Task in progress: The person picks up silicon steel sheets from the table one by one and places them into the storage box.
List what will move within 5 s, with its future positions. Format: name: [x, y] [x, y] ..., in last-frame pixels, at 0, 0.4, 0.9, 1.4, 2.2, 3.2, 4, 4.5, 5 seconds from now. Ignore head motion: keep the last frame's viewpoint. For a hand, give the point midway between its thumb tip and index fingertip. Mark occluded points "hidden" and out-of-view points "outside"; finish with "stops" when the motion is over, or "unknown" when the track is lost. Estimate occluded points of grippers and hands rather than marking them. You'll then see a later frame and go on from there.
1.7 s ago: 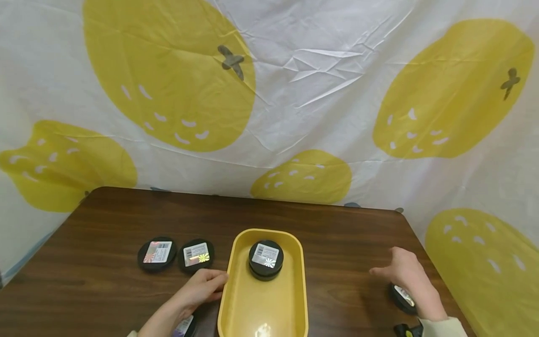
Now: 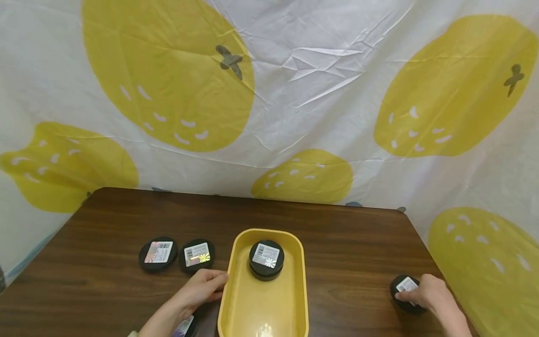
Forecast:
black round disc with label: hidden [407, 292] [407, 290] [407, 287] [397, 279] [372, 267] [349, 257] [334, 252] [316, 247]

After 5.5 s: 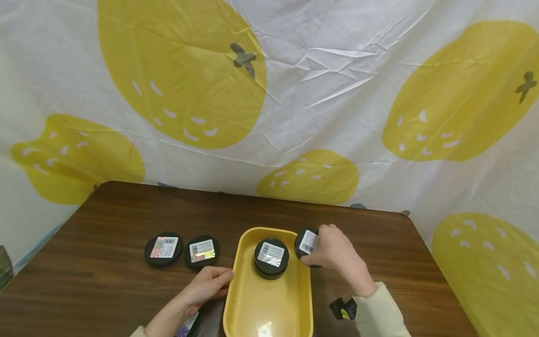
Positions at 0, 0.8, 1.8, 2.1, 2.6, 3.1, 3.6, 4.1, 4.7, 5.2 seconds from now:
black round disc with label: [310, 246] [281, 249] [270, 251] stops
left hand: [237, 268] [237, 269] [237, 269] [237, 269] [237, 269] [237, 269] [237, 269] [236, 269] [236, 267] [229, 261]
right hand: [303, 246] [278, 249] [266, 251] [264, 251] [265, 251] [265, 251] [264, 253] [264, 250] [267, 246] [279, 234]

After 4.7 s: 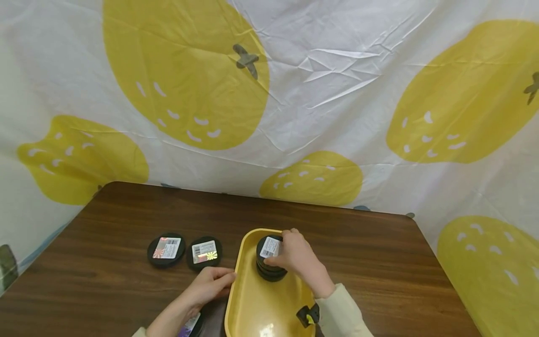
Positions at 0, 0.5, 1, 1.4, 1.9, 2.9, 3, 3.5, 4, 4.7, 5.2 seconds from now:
black round disc with label: [204, 253] [204, 253] [204, 253] [204, 253] [204, 253] [204, 253] [204, 253] [206, 252] [205, 252] [205, 246] [217, 241]
left hand: [238, 268] [231, 262] [226, 257] [219, 251] [212, 242] [208, 240] [208, 240] [207, 243] [207, 246] [207, 240] [218, 235]
right hand: [269, 247] [282, 236] [291, 234] [299, 237] [303, 239] [305, 242] [305, 242] [305, 243] [303, 251] stops

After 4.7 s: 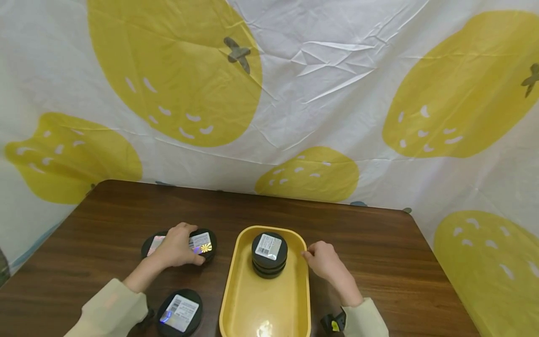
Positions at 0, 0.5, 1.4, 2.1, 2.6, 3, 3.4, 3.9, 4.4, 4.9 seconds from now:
black round disc with label: [200, 244] [211, 239] [239, 252] [260, 262] [271, 269] [277, 275] [280, 280] [285, 285] [283, 292] [280, 299]
left hand: [202, 238] [212, 233] [239, 245] [258, 255] [268, 261] [275, 266] [278, 271] [281, 277] [278, 285] [275, 292]

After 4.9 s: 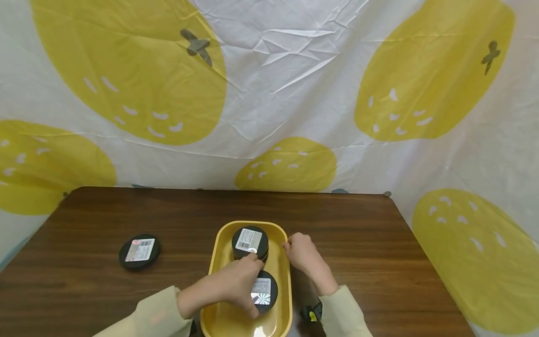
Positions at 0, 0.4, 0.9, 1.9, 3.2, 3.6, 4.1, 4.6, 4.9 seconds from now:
black round disc with label: [259, 291] [260, 294] [263, 295] [257, 301] [254, 305] stops
left hand: [255, 285] [256, 289] [258, 289] [254, 295] [250, 299] [245, 283] [228, 275] [209, 275] [194, 278]

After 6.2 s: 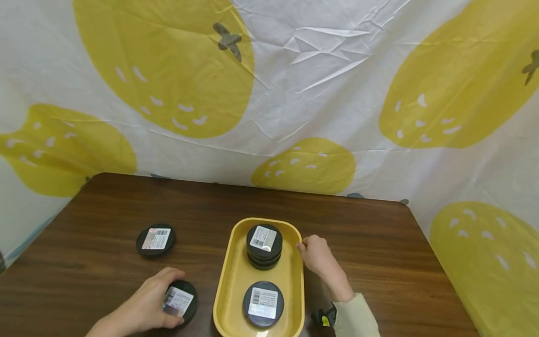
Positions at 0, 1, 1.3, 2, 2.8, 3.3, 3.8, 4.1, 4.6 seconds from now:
black round disc with label: [176, 302] [180, 293] [197, 274] [224, 268] [257, 268] [278, 269] [290, 273] [291, 277] [288, 282]
left hand: [188, 288] [191, 284] [205, 264] [225, 258] [252, 259] [269, 261] [281, 265] [281, 271] [278, 280]

